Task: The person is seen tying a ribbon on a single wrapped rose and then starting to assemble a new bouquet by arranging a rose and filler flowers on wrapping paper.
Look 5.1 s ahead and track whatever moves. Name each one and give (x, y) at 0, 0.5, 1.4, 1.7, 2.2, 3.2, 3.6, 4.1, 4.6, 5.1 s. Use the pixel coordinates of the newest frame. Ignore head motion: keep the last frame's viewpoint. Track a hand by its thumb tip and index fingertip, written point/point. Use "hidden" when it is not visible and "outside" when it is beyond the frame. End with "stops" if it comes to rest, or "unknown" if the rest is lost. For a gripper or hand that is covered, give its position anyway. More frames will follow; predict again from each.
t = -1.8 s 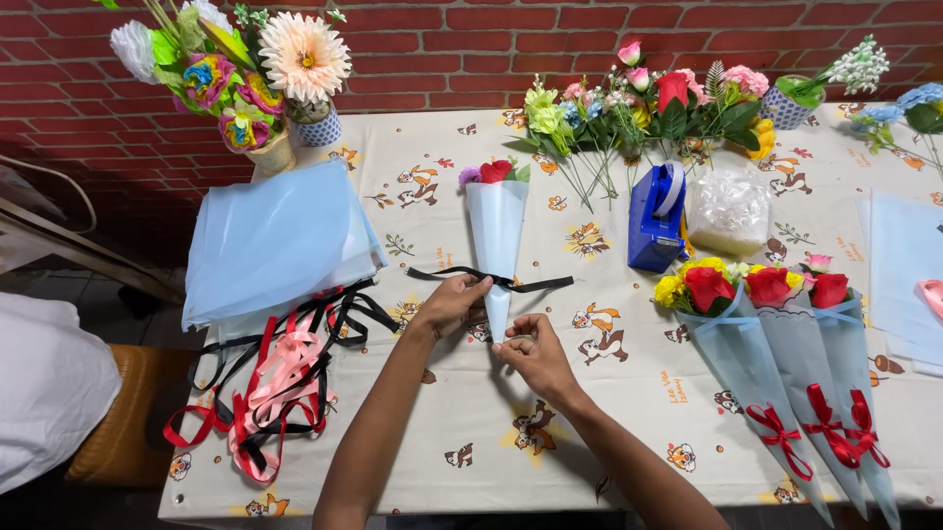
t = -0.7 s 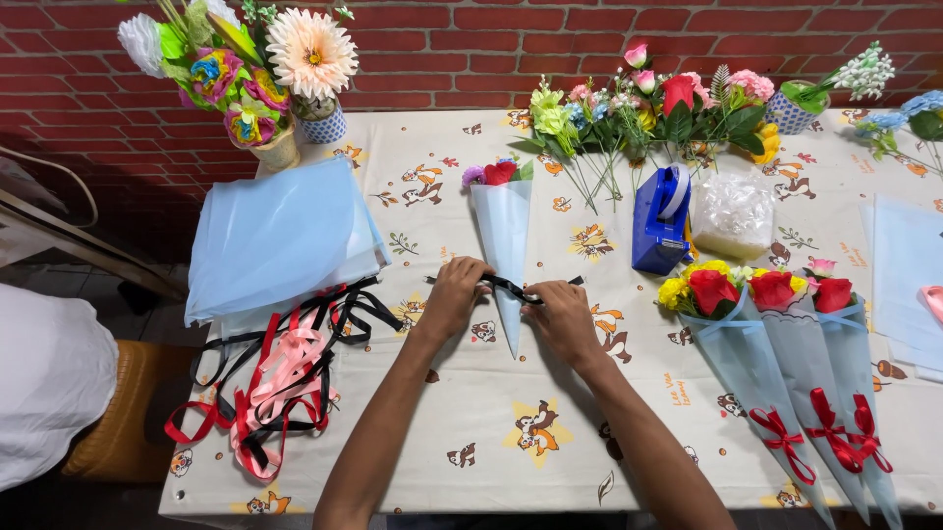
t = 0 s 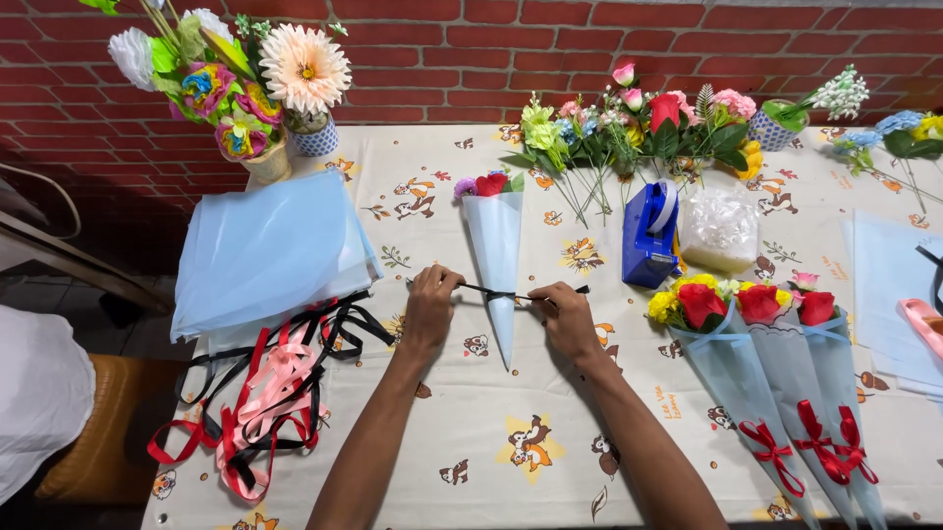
rose bouquet in light blue paper cone: (495, 252) (495, 252) (495, 257) (495, 258) (492, 266) (492, 273) (489, 262) stops
black ribbon: (498, 294) (496, 292) (497, 301) (498, 303) (497, 313) (496, 320) (498, 310) stops
left hand: (457, 293)/(462, 287) (470, 293)/(462, 295) (474, 301)/(469, 300) (480, 304)/(474, 303) (481, 315)/(481, 320) (483, 300)/(470, 314) (489, 303)/(477, 313) (488, 301)/(489, 307) (496, 313)/(498, 303) (491, 311)/(490, 298)
right hand: (536, 302)/(530, 298) (530, 299)/(526, 297) (523, 306)/(523, 305) (518, 307)/(520, 305) (513, 311)/(516, 312) (517, 326)/(521, 333) (519, 311)/(514, 318) (505, 315)/(503, 308) (505, 316)/(504, 308) (499, 317)/(496, 308)

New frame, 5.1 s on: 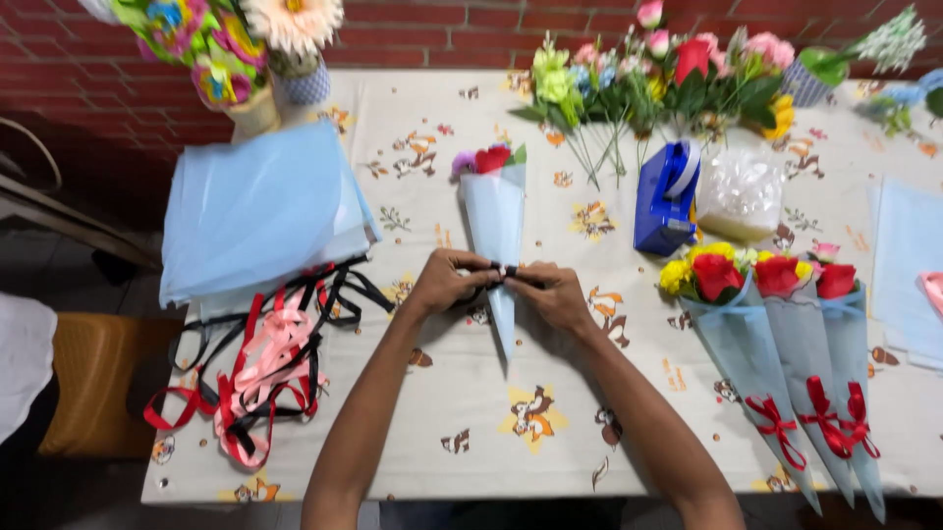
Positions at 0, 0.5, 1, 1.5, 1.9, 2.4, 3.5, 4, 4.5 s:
right hand: (505, 283)/(502, 274) (510, 277)/(507, 266) (511, 274)/(507, 258) (515, 275)/(516, 260) (508, 276)/(508, 270) (505, 282)/(504, 272) (509, 277)/(504, 270) (512, 277)/(509, 273) (505, 288)/(506, 279)

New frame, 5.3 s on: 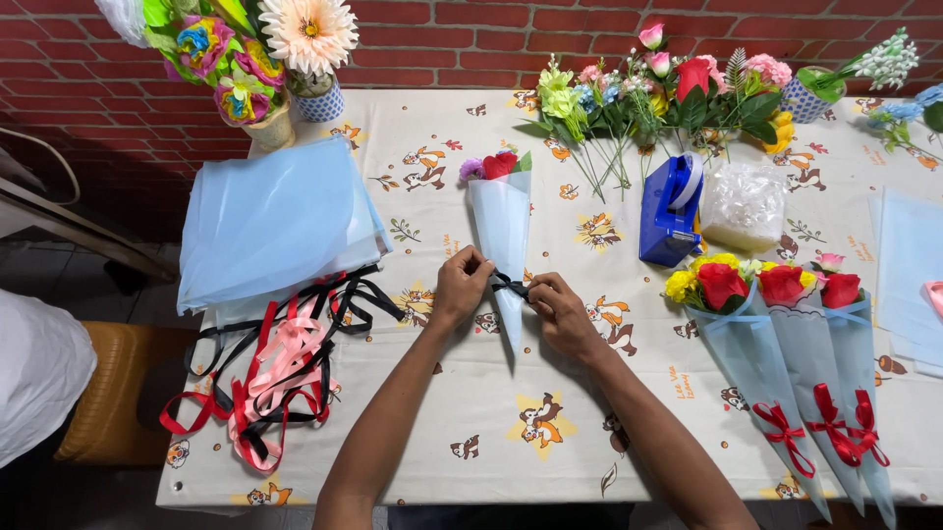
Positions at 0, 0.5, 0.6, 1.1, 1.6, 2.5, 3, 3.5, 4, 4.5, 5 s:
black ribbon: (508, 284) (511, 290) (520, 288) (521, 287) (526, 288) (527, 290) (527, 291) (521, 288) (525, 289) (521, 280) (517, 290)
left hand: (489, 263)/(488, 271) (472, 244)/(480, 266) (467, 245)/(472, 263) (515, 282)/(512, 267) (519, 289)/(521, 285) (515, 288)/(513, 289) (513, 287)/(511, 288) (492, 264)/(476, 282) (501, 278)/(497, 294) (513, 273)/(510, 276) (508, 282)/(504, 278)
right hand: (533, 301)/(532, 306) (547, 296)/(543, 282) (559, 288)/(560, 273) (538, 297)/(546, 287) (543, 296)/(543, 290) (541, 302)/(541, 276) (542, 308)/(539, 280) (551, 299)/(554, 296) (530, 333)/(546, 310) (526, 324)/(545, 303) (516, 339)/(522, 339)

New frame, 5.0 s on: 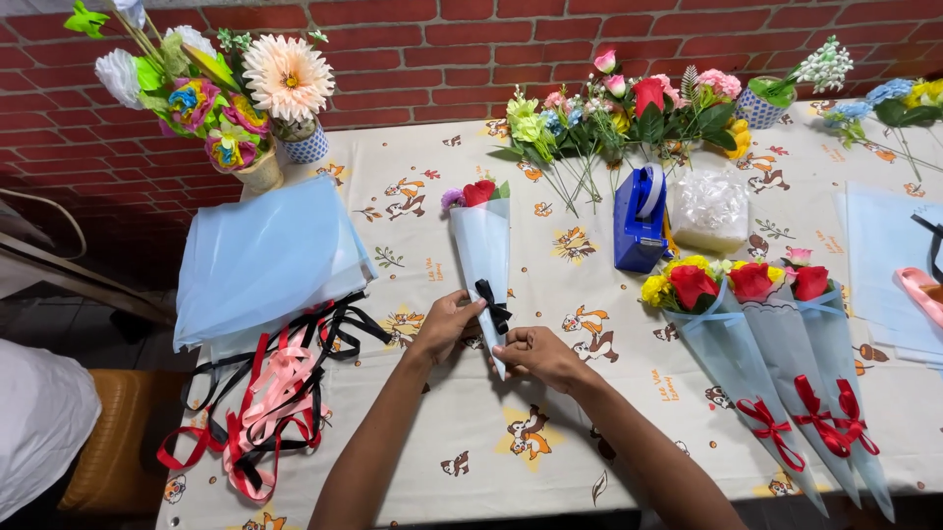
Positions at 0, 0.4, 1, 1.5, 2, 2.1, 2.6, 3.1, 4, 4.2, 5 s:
rose bouquet in light blue paper cone: (482, 258) (480, 260) (478, 260) (480, 258) (480, 249) (470, 244) (438, 233) (419, 226) (421, 225) (414, 225) (442, 233)
black ribbon: (494, 306) (491, 309) (490, 309) (491, 306) (491, 308) (487, 310) (496, 290) (484, 289) (481, 290) (477, 288) (490, 299)
left hand: (485, 300)/(483, 296) (494, 297)/(488, 296) (508, 302)/(496, 298) (486, 302)/(488, 296) (482, 278)/(483, 273) (474, 259)/(477, 250) (455, 240)/(406, 188) (429, 215)/(378, 187) (427, 214)/(385, 188) (420, 214)/(375, 188) (461, 236)/(414, 189)
right hand: (494, 353)/(501, 353) (488, 355)/(498, 354) (490, 358)/(498, 358) (490, 356)/(495, 355) (486, 372)/(486, 363) (486, 374)/(484, 363) (515, 324)/(508, 314) (514, 323)/(518, 316) (507, 329)/(513, 331) (509, 328)/(511, 329) (508, 334)/(504, 336)

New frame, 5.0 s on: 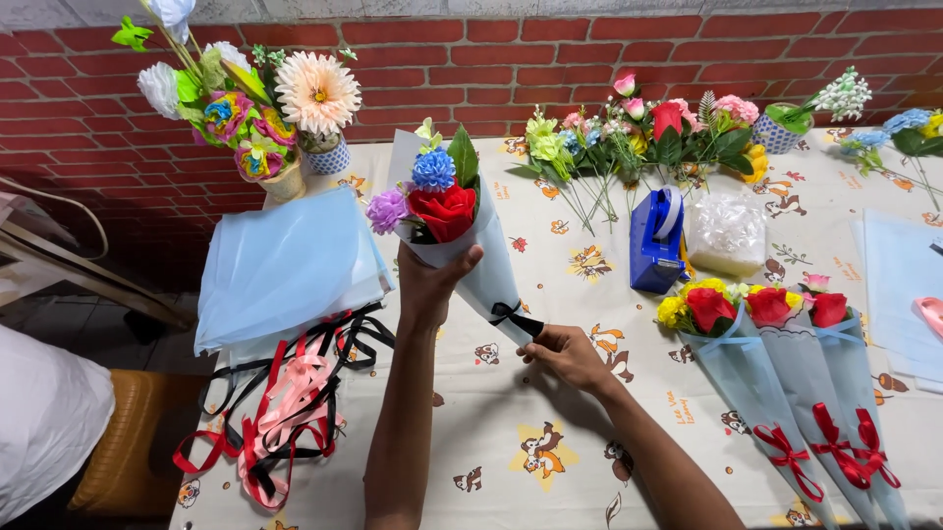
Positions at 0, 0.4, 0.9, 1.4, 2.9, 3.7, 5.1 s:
rose bouquet in light blue paper cone: (466, 247) (458, 257) (456, 257) (450, 253) (818, 347) (846, 362) (846, 354)
black ribbon: (511, 314) (508, 318) (507, 317) (503, 317) (831, 441) (878, 440) (872, 437)
left hand: (488, 251)/(442, 204) (475, 259)/(432, 210) (468, 262)/(424, 209) (466, 253)/(417, 208) (504, 263)/(498, 246) (502, 277)/(500, 262) (352, 309)/(322, 283)
right hand: (526, 349)/(521, 351) (526, 349)/(526, 352) (526, 350)/(529, 353) (522, 352)/(529, 356) (859, 369)/(829, 353) (870, 363)/(888, 356) (532, 283)/(524, 287)

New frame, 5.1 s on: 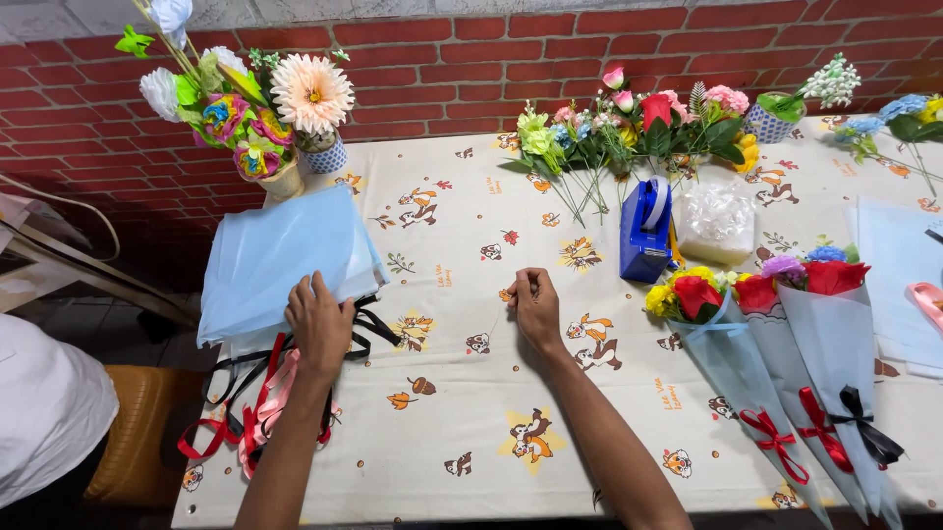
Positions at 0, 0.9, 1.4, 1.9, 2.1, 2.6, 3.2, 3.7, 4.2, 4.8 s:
light blue wrapping sheet: (284, 261) (405, 175) (476, 223) (495, 248) (496, 252) (498, 249) (504, 258) (501, 253) (495, 261) (495, 261)
left hand: (347, 300)/(318, 275) (376, 233)/(391, 232) (382, 243)/(369, 241) (506, 320)/(503, 296) (513, 332)/(491, 291) (511, 336)/(469, 286) (438, 266)/(417, 250) (524, 315)/(508, 287) (509, 381)/(509, 340) (513, 400)/(519, 350)
right hand: (521, 272)/(513, 276) (518, 278)/(489, 277) (545, 272)/(552, 262) (546, 294)/(578, 270) (547, 285)/(570, 259) (519, 283)/(530, 260) (509, 292)/(546, 261) (526, 288)/(535, 264) (543, 285)/(537, 263) (573, 270)/(574, 255)

